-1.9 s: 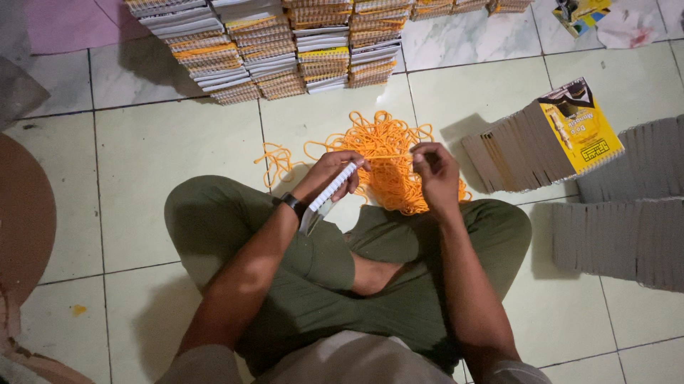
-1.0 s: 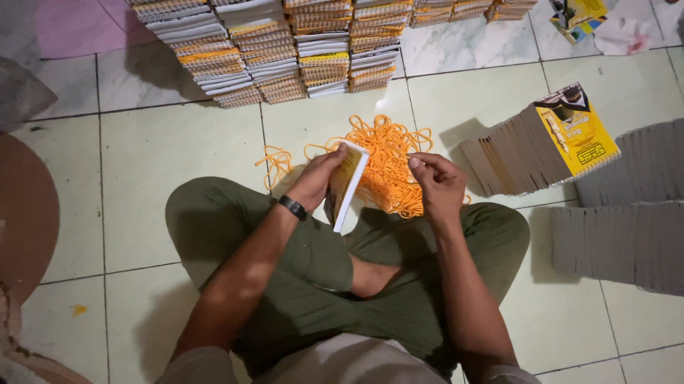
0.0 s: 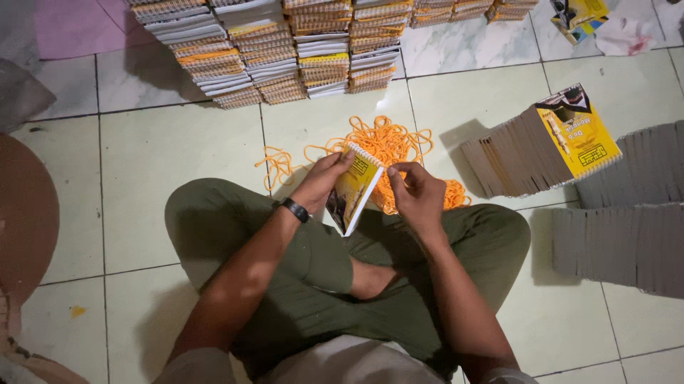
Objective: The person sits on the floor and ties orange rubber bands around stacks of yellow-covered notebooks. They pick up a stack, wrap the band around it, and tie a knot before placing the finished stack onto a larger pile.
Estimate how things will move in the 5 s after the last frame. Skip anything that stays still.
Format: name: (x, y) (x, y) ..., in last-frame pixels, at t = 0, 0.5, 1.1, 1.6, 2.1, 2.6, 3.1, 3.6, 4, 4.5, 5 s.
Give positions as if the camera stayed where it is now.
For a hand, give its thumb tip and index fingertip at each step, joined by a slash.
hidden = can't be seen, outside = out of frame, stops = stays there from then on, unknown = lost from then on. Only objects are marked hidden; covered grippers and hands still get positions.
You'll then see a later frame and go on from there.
orange cord: (387, 169) (388, 172) (389, 181) (393, 177) (391, 175) (386, 178) (380, 174) (380, 175) (374, 171) (327, 166) (369, 155)
left hand: (357, 153)/(362, 158) (356, 156)/(359, 157) (361, 159)/(358, 156) (358, 156)/(358, 154) (357, 154)/(353, 152) (359, 157)/(357, 154) (361, 164)/(357, 152) (364, 168)/(363, 147) (355, 153)/(358, 145) (268, 118)/(274, 112) (281, 120)/(280, 105)
right hand: (393, 168)/(391, 169) (393, 169)/(392, 165) (374, 179)/(398, 149) (399, 180)/(406, 147) (401, 174)/(403, 148) (379, 176)/(396, 146) (380, 174)/(395, 144) (378, 179)/(387, 151) (378, 177)/(385, 151) (378, 191)/(367, 159) (476, 146)/(476, 133)

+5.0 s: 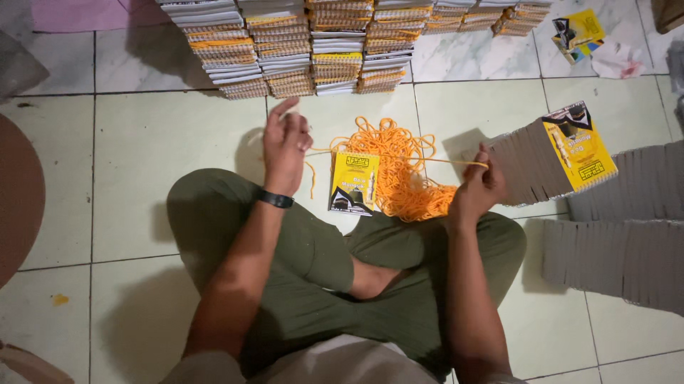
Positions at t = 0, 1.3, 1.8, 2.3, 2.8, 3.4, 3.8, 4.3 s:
orange cord: (379, 157) (355, 173) (343, 180) (340, 183) (343, 180) (367, 188) (369, 200) (373, 199)
left hand: (294, 115)/(294, 100) (345, 143)/(318, 127) (326, 129)/(296, 109) (322, 127)/(294, 105) (322, 127)/(297, 103) (362, 166)/(353, 127) (378, 192)/(382, 152) (378, 190)/(379, 149)
right hand: (484, 155)/(484, 142) (362, 192)/(361, 200) (374, 200)/(375, 211) (377, 205)/(383, 215) (381, 204)/(385, 212) (381, 177)/(378, 164) (374, 190)/(371, 176) (377, 185)/(372, 178)

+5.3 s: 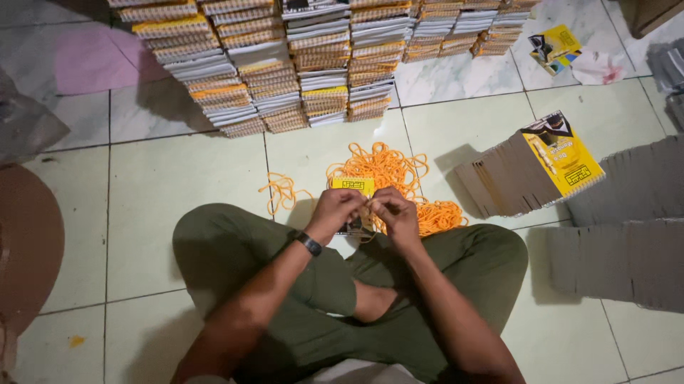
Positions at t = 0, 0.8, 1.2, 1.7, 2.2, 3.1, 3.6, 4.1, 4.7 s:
right hand: (370, 205)/(368, 204) (373, 195)/(371, 196) (371, 196)/(370, 187) (366, 199)/(366, 193) (371, 198)/(367, 198) (370, 200)/(371, 199) (369, 200)/(368, 194) stops

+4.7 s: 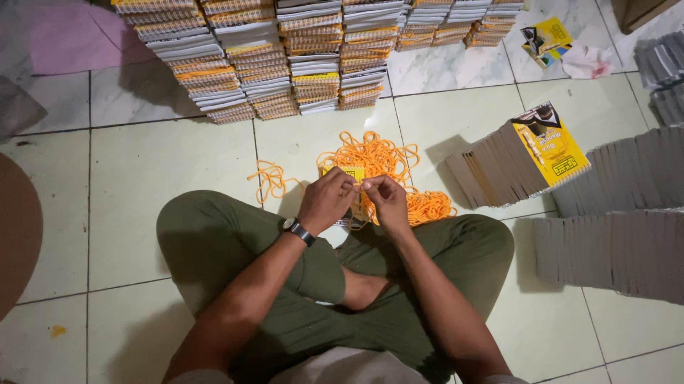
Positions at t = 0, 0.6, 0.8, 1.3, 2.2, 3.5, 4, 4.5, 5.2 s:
yellow spiral-bound notebook: (343, 194) (343, 194) (343, 194) (343, 194) (343, 194) (343, 194) (343, 194) (341, 197) (323, 168)
orange cord: (358, 203) (358, 204) (359, 204) (359, 204) (360, 205) (359, 208) (359, 206) (366, 188) (449, 175)
left hand: (354, 191)/(353, 185) (356, 191)/(356, 177) (358, 190)/(362, 182) (358, 189)/(356, 188) (358, 197)/(358, 192) (357, 200)/(356, 194) (356, 197)/(352, 197) (353, 198)/(337, 167) (308, 147)/(300, 139)
right hand: (361, 184)/(362, 180) (363, 183)/(363, 181) (364, 182)/(363, 182) (364, 180)/(364, 189) (365, 184)/(365, 196) (364, 188)/(362, 193) (360, 184)/(358, 193) (382, 171)/(373, 182) (609, 206)/(596, 186)

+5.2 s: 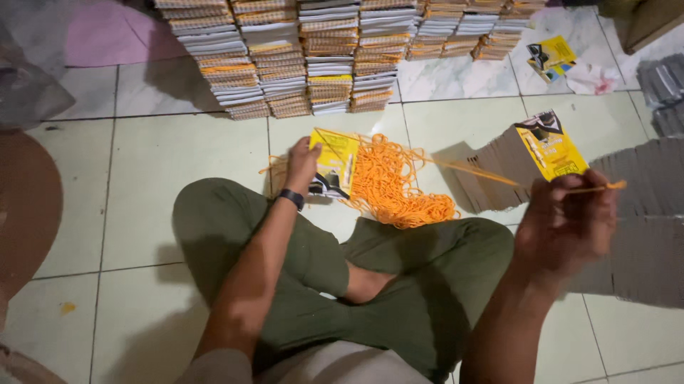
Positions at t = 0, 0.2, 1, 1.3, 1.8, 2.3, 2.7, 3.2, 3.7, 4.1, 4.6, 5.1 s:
yellow spiral-bound notebook: (332, 164) (306, 151) (349, 323) (333, 251) (347, 233) (348, 251) (360, 221) (361, 225) (363, 227) (353, 230) stops
orange cord: (454, 166) (431, 158) (388, 235) (381, 176) (366, 203) (353, 204) (353, 190) (355, 195) (355, 194) (348, 202) (359, 200) (363, 199)
left hand: (319, 143)/(312, 136) (291, 131)/(296, 127) (381, 300)/(384, 302) (336, 220)/(338, 223) (327, 203)/(332, 198) (343, 211)/(345, 214) (346, 195)/(352, 168) (353, 196)/(350, 182) (353, 194)/(345, 186) (343, 199)/(331, 190) (349, 197)/(355, 197) (358, 202)/(363, 195)
right hand: (603, 195)/(591, 177) (593, 195)/(585, 189) (398, 112)/(385, 116) (435, 107)/(424, 120) (431, 185)/(428, 184) (356, 207)/(354, 195) (368, 192)/(365, 182) (366, 196)/(366, 187) (374, 201)/(383, 176) (355, 207)/(363, 200) (358, 197)/(375, 196) (368, 200)/(380, 195)

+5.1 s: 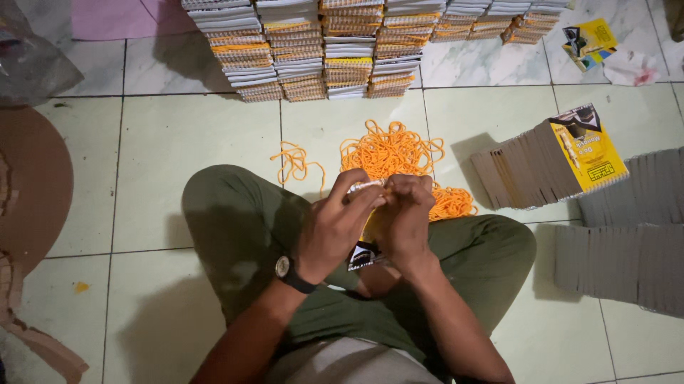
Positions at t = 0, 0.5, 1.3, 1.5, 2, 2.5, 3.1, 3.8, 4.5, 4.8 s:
yellow spiral-bound notebook: (371, 225) (378, 230) (384, 215) (387, 218) (400, 206) (380, 198) outside outside hidden hidden
orange cord: (381, 195) (380, 194) (374, 176) (376, 182) (391, 164) (400, 160) outside outside hidden hidden
left hand: (377, 200)/(383, 193) (375, 186)/(379, 186) (366, 196)/(370, 170) (363, 198)/(371, 168) (363, 182)/(374, 141) (381, 155)/(374, 119) (355, 135)/(344, 127) (362, 139)/(360, 153) (370, 170)/(368, 172) (362, 170)/(365, 164)
right hand: (384, 194)/(398, 191) (391, 185)/(398, 182) (398, 191)/(409, 170) (405, 198)/(406, 176) (420, 185)/(422, 167) (401, 175)/(392, 152) outside outside (516, 151)/(538, 138) (563, 198)/(576, 175)

